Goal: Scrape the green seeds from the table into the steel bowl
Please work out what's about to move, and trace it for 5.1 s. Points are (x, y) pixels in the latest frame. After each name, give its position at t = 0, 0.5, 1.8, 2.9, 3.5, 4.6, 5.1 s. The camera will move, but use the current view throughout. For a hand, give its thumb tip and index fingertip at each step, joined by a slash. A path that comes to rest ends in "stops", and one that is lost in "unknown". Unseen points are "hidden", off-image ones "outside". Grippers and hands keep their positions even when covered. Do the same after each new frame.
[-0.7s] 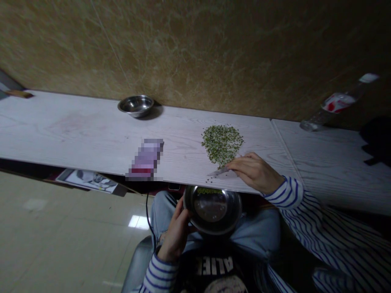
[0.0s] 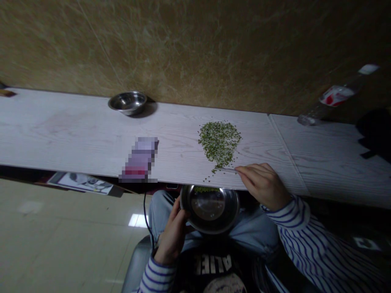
small knife-like scraper: (227, 169) (226, 170) (218, 173) (233, 168) (232, 170) (234, 169) (234, 174)
right hand: (242, 173)/(233, 172) (241, 174)/(232, 173) (231, 176)/(224, 174) (248, 173)/(239, 171) (247, 171)/(237, 169) (250, 172)/(241, 170) (250, 178)/(241, 176)

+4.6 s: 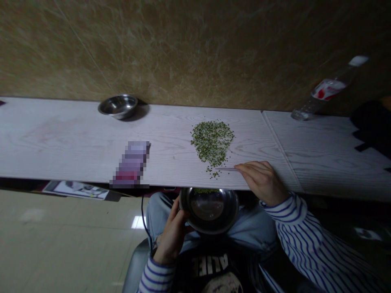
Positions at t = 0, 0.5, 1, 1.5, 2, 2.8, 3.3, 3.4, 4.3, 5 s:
small knife-like scraper: (227, 169) (226, 174) (223, 183) (223, 183) (225, 176) (221, 173) (219, 171) (220, 171) (218, 170) (216, 171)
right hand: (243, 171)/(234, 170) (242, 178)/(234, 176) (239, 187)/(231, 184) (238, 193)/(230, 187) (239, 182)/(231, 177) (235, 177)/(227, 174) (234, 174)/(225, 172) (235, 175)/(225, 173) (233, 172)/(224, 170) (232, 173)/(224, 171)

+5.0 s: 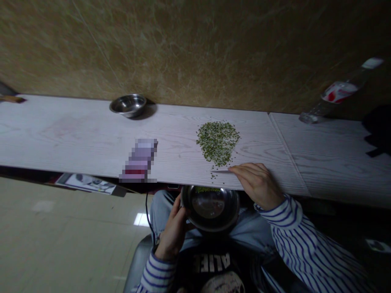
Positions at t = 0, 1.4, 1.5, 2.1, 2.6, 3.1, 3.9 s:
small knife-like scraper: (221, 171) (223, 178) (222, 179) (219, 187) (224, 173) (219, 172) (219, 176)
right hand: (237, 173)/(228, 171) (240, 179)/(230, 178) (239, 181)/(229, 180) (237, 191)/(226, 188) (237, 175)/(228, 172) (232, 173)/(224, 171) (232, 181)/(225, 177)

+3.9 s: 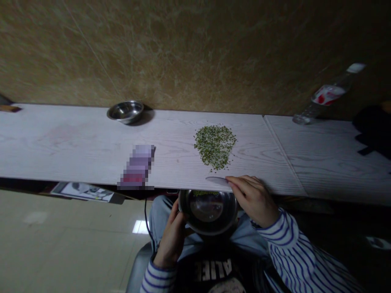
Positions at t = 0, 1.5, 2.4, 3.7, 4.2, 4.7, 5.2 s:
small knife-like scraper: (218, 180) (242, 156) (240, 160) (236, 175) (235, 174) (235, 176) (232, 177)
right hand: (230, 184)/(223, 181) (253, 159)/(246, 155) (253, 162)/(245, 159) (251, 175)/(242, 172) (249, 175)/(241, 172) (248, 177)/(240, 174) (246, 177)/(237, 175)

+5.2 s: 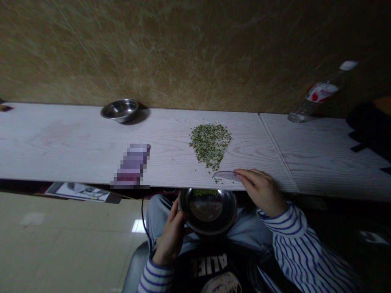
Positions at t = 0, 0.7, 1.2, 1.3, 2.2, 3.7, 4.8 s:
large steel bowl: (208, 211) (206, 210) (206, 210) (206, 210) (211, 210) (204, 209) (193, 206)
small knife-like scraper: (226, 175) (228, 170) (230, 169) (231, 169) (234, 178) (217, 174) (199, 177)
left hand: (188, 208)/(183, 194) (187, 209)/(182, 194) (187, 209)/(181, 194) (186, 211)/(181, 194) (191, 208)/(186, 193) (185, 210)/(180, 192) (174, 211)/(172, 195)
right hand: (240, 175)/(232, 172) (239, 170)/(231, 167) (242, 169)/(234, 166) (243, 169)/(235, 167) (248, 180)/(240, 175) (229, 176)/(221, 171) (212, 178)/(204, 176)

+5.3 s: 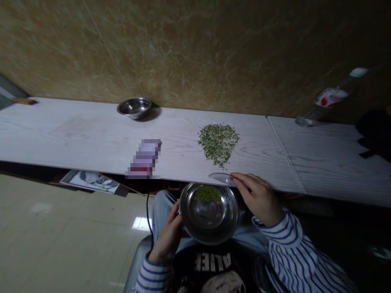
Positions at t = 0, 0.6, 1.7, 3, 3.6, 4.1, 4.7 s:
large steel bowl: (209, 212) (212, 210) (213, 209) (219, 205) (218, 205) (215, 203) (212, 201)
small knife-like scraper: (222, 178) (252, 174) (222, 156) (228, 148) (226, 151) (218, 134) (213, 143)
left hand: (188, 213)/(186, 197) (193, 211)/(190, 198) (193, 200)/(190, 192) (201, 198)/(196, 187) (200, 198)/(195, 187) (195, 198)/(191, 186) (193, 197)/(189, 184)
right hand: (236, 180)/(228, 176) (266, 179)/(260, 173) (233, 154)/(225, 152) (234, 151)/(230, 145) (234, 153)/(230, 149) (224, 134)/(221, 132) (222, 142)/(217, 140)

